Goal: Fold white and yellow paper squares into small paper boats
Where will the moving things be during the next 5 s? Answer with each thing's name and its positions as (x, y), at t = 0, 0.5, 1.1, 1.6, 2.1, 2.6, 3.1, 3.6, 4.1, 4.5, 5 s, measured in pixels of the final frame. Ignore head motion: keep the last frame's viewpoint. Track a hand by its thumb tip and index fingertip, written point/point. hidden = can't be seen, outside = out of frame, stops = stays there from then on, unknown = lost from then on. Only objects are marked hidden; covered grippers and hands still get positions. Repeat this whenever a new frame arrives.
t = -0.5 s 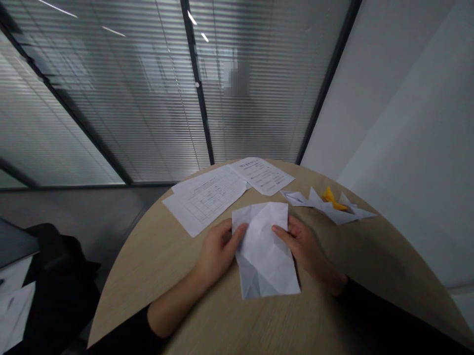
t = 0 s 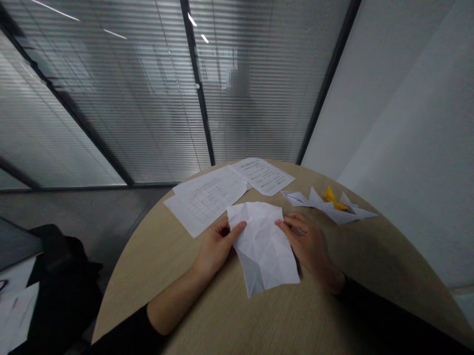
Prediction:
creased white paper sheet: (263, 247) (269, 251) (237, 282) (208, 271) (199, 281) (195, 265) stops
small white paper boat: (298, 199) (298, 199) (298, 199) (298, 199) (298, 199) (294, 200) (278, 232) (275, 228) (271, 237) (264, 229) (267, 230)
left hand: (246, 223)/(248, 224) (243, 231)/(245, 224) (188, 286)/(205, 284) (182, 338)/(205, 297) outside/(185, 309) (255, 244)/(256, 231) (266, 230)/(264, 237) (265, 227)/(267, 227) (275, 244)/(270, 244) (268, 233)/(263, 235) (268, 232)/(257, 221)
right hand: (277, 222)/(276, 226) (277, 223)/(275, 228) (252, 221)/(249, 222) (199, 224)/(187, 214) (248, 225)/(239, 209) (297, 197)/(295, 201) (285, 235)/(283, 230) (286, 230)/(287, 239) (281, 235)/(276, 240) (276, 235)/(271, 226) (277, 235)/(276, 235)

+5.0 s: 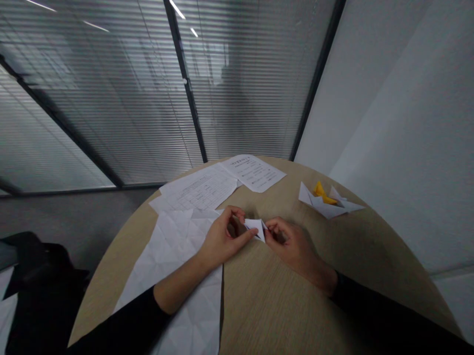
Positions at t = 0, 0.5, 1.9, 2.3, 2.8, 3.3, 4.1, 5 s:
small white paper boat: (255, 229) (253, 225) (253, 220) (252, 226) (252, 234) (254, 235) (253, 212) (257, 233)
left hand: (256, 230)/(245, 219) (251, 232)/(248, 227) (248, 226)/(248, 219) (250, 227)/(251, 224) (249, 229)/(251, 227) (252, 230)/(251, 236) (228, 207)/(231, 217) (252, 233)/(253, 227)
right hand: (265, 233)/(264, 233) (262, 232)/(261, 239) (263, 228)/(260, 226) (264, 230)/(259, 230) (256, 236)/(254, 226) (258, 232)/(262, 237) (275, 213)/(271, 216) (274, 215)/(272, 216)

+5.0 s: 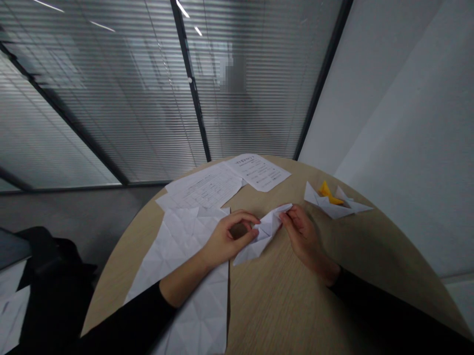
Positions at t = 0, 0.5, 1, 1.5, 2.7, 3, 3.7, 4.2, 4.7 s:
small white paper boat: (264, 232) (263, 239) (257, 229) (261, 228) (250, 239) (259, 237) (253, 224) (255, 225) (257, 222)
left hand: (258, 231)/(259, 226) (257, 227)/(255, 232) (250, 218)/(249, 223) (247, 217)/(247, 222) (246, 225)/(247, 223) (251, 228)/(253, 229) (239, 214)/(242, 209) (242, 216)/(246, 211) (241, 214)/(246, 208)
right hand: (280, 214)/(278, 215) (277, 218)/(274, 215) (269, 222)/(267, 214) (273, 219)/(272, 222) (256, 252)/(256, 230) (272, 230)/(269, 226) (261, 240)/(257, 218) (264, 238)/(262, 218) (266, 236)/(262, 214)

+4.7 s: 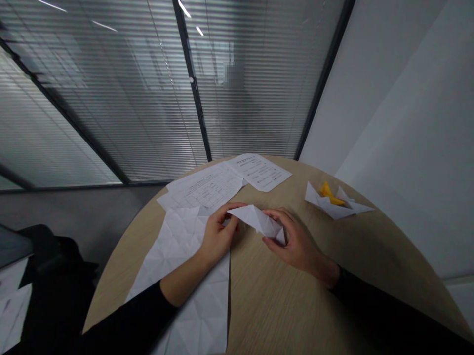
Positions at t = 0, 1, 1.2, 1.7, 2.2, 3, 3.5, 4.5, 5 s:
small white paper boat: (258, 222) (253, 217) (253, 214) (261, 230) (261, 237) (258, 229) (263, 221) (259, 220) (263, 227)
left hand: (242, 213)/(247, 208) (234, 210)/(236, 203) (235, 208)/(237, 206) (261, 229)/(255, 228) (263, 233)/(255, 240) (265, 241)/(256, 223) (249, 232)/(256, 219) (253, 224)/(254, 216) (252, 221)/(256, 221)
right hand: (267, 236)/(263, 214) (266, 236)/(265, 212) (270, 230)/(265, 210) (275, 221)/(269, 222) (272, 228)/(267, 221) (270, 234)/(271, 233) (282, 227)/(272, 220) (275, 223)/(271, 220) (273, 224)/(271, 223)

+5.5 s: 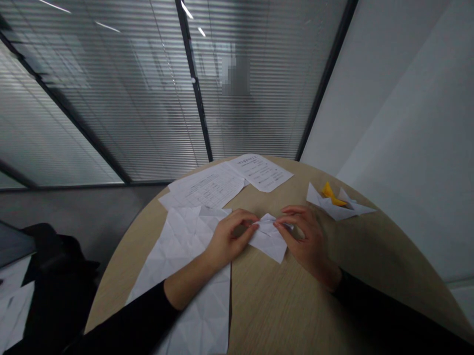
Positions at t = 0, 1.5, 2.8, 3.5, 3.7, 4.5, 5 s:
small white paper boat: (269, 237) (260, 234) (277, 230) (278, 227) (272, 213) (268, 207) (268, 216)
left hand: (257, 226)/(260, 224) (257, 222)/(250, 227) (274, 261)/(273, 238) (261, 236)/(257, 237) (248, 218)/(239, 225) (247, 228)/(233, 232) (250, 215)/(245, 219)
right hand: (279, 223)/(278, 224) (276, 235)/(265, 223) (272, 232)/(272, 222) (277, 228)/(278, 218) (279, 222)/(283, 213) (286, 208)/(295, 210) (281, 215)/(289, 207)

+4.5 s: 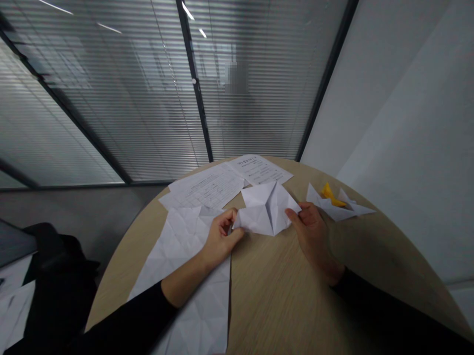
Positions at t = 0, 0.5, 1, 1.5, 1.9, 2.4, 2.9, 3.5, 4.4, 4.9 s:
small white paper boat: (267, 208) (267, 217) (271, 227) (269, 220) (266, 228) (233, 235) (188, 280) (183, 282) (183, 259) (183, 259)
larger white paper boat: (330, 208) (330, 208) (330, 208) (330, 208) (330, 208) (330, 208) (330, 208) (330, 208) (319, 204) (274, 215)
left hand: (247, 228)/(233, 232) (250, 215)/(245, 219) (260, 228)/(256, 219) (243, 207)/(240, 214) (232, 198)/(227, 206) (195, 188)/(192, 197) (183, 209)/(175, 200) (191, 290)/(202, 244) (233, 242)/(236, 217) (265, 220)/(264, 214)
right hand: (286, 209)/(294, 211) (280, 216)/(289, 208) (284, 214)/(295, 205) (290, 208)/(301, 203) (289, 204)/(299, 195) (263, 239)/(260, 223) (224, 295)/(231, 253) outside/(191, 311) (319, 215)/(317, 216) (279, 227)/(274, 224)

